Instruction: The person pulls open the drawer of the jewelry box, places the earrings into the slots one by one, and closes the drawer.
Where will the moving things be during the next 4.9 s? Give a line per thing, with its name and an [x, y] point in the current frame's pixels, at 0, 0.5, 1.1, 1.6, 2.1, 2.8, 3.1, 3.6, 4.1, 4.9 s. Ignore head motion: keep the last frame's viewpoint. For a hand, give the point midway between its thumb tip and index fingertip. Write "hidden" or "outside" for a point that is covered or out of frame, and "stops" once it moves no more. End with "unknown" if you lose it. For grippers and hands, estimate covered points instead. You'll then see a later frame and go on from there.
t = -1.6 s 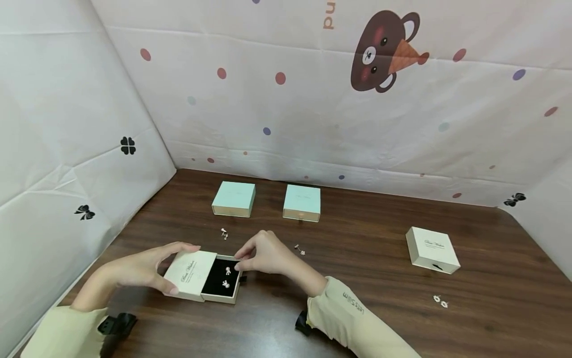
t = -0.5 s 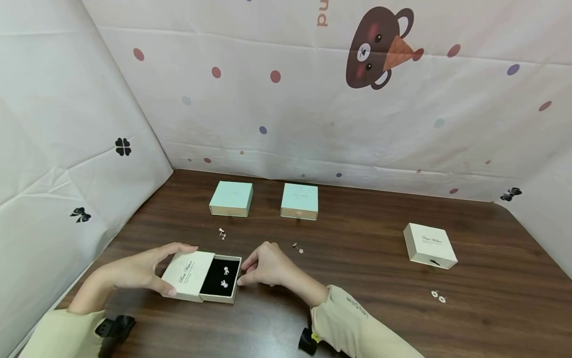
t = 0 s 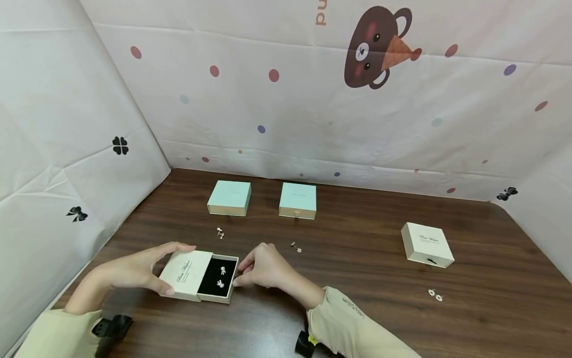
left hand: [183, 272] [181, 272] [181, 272] [181, 272] [181, 272] [181, 272] [181, 272] [181, 272] [181, 273] [197, 243]
right hand: [237, 283] [232, 282] [227, 281] [224, 280] [220, 280] [215, 278] [212, 278] [207, 278] [207, 278] [217, 255]

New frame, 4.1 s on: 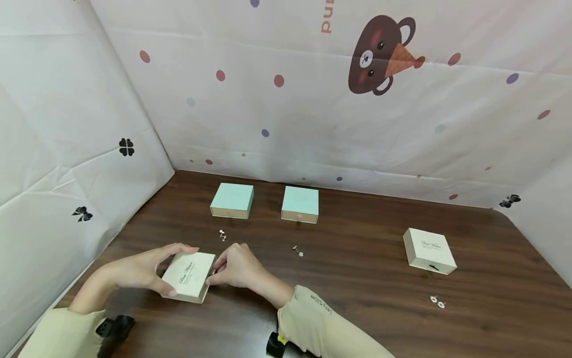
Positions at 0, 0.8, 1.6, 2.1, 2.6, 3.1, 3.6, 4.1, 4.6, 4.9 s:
left hand: [183, 274] [200, 244] [218, 215] [226, 209] [224, 207] [224, 213] [229, 216] stops
right hand: [209, 280] [220, 257] [238, 212] [244, 198] stops

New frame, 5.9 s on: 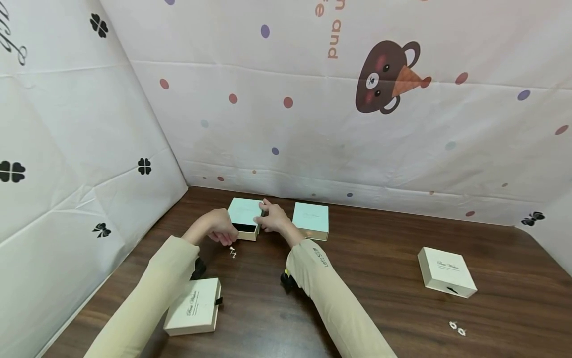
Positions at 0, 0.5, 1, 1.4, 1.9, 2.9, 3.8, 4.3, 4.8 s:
small stud earring: [232, 249] [232, 249] [232, 249] [232, 249] [232, 249] [225, 262] [224, 259] [227, 256] [225, 248]
left hand: [233, 242] [232, 245] [230, 250] [230, 250] [228, 252] [225, 262] [220, 259] [226, 258] [227, 251]

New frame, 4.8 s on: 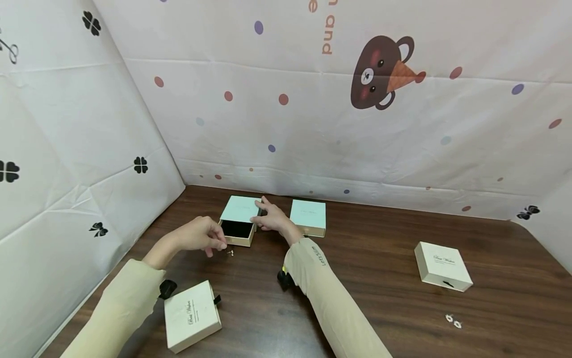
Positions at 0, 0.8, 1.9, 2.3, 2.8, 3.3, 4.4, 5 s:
small stud earring: [223, 246] [222, 236] [225, 229] [227, 228] stops
left hand: [224, 249] [225, 240] [227, 232] stops

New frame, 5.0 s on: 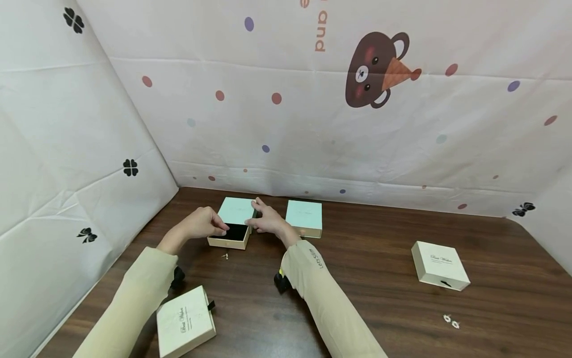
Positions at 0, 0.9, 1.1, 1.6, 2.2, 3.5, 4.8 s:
left hand: [226, 234] [224, 235] [223, 239] [223, 248] [224, 255] [217, 265] [224, 257]

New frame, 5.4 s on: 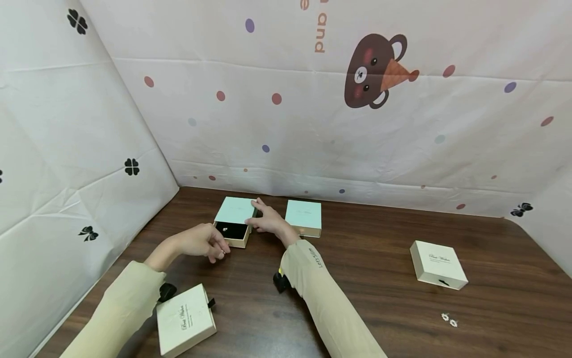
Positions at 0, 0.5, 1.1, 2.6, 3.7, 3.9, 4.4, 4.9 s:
small stud earring: [223, 254] [224, 251] [227, 243] [232, 232] stops
left hand: [224, 257] [224, 257] [229, 245] [234, 231] stops

